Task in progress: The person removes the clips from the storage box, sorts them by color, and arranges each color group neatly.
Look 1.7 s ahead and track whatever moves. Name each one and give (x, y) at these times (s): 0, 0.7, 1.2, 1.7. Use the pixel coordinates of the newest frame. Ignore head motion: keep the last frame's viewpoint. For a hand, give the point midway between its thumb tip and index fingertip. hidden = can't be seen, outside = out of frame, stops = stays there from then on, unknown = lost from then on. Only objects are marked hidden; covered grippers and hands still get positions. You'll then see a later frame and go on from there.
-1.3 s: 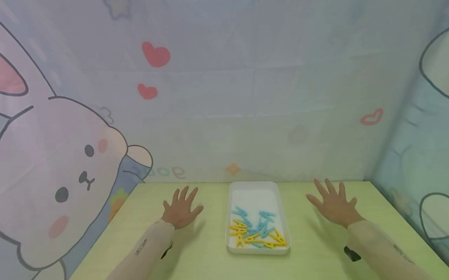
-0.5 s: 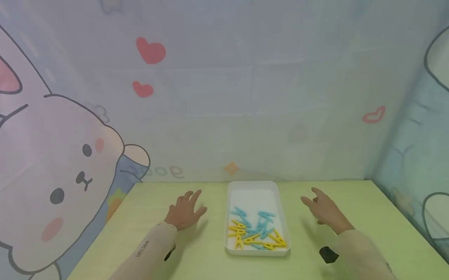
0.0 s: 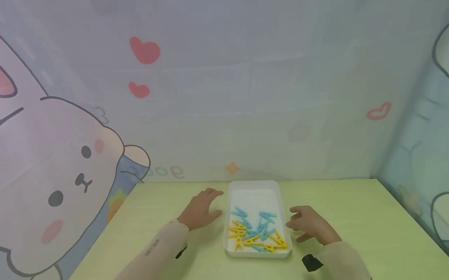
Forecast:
blue clothespin: (246, 223) (246, 223) (247, 223) (247, 207)
left hand: (222, 198) (244, 212) (244, 217) (246, 205)
right hand: (284, 212) (281, 221) stops

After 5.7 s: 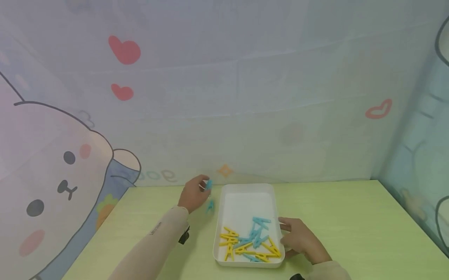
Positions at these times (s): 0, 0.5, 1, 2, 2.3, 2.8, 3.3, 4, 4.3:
blue clothespin: (208, 185) (200, 199) (201, 203) (201, 206) (201, 206) (201, 206) (201, 206) hidden hidden
blue clothespin: (256, 231) (256, 231) (256, 231) (256, 231) (256, 231) (256, 234) (252, 232) (241, 200) (225, 190)
left hand: (210, 181) (201, 195) (202, 198) (239, 202) (248, 221) (252, 227) (248, 227) (239, 198) (227, 190)

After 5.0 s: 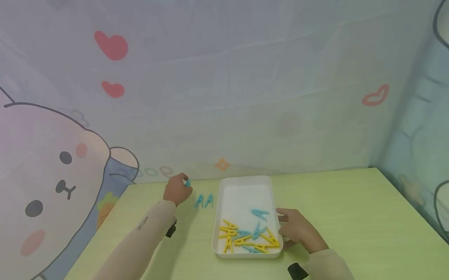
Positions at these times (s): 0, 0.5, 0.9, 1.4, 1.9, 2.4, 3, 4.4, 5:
blue clothespin: (260, 213) (260, 213) (260, 213) (260, 213) (260, 213) (260, 213) (262, 212) (239, 175) (194, 172)

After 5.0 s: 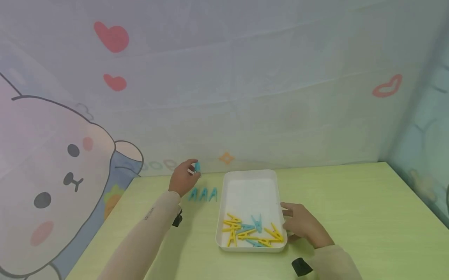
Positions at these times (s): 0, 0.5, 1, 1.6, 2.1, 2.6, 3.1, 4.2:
blue clothespin: (197, 166) (185, 183) (184, 191) hidden hidden (184, 194) stops
blue clothespin: (257, 224) (257, 224) (257, 224) (257, 224) (257, 224) (257, 224) (258, 224) (238, 184)
left hand: (199, 164) (187, 180) (185, 188) (187, 179) (219, 177) (247, 202) (257, 221) (241, 185)

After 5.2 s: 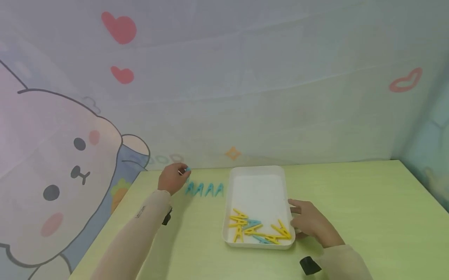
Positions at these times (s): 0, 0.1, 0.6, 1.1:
blue clothespin: (187, 170) (184, 172) (180, 183) hidden
left hand: (191, 168) (188, 170) (182, 180) (184, 175)

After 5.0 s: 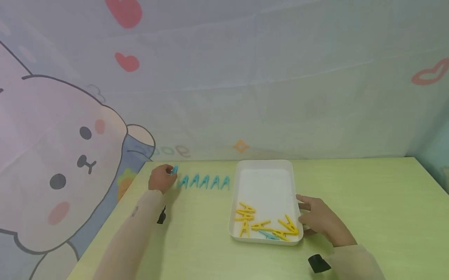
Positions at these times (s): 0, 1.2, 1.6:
left hand: (176, 169) (178, 167) (201, 161)

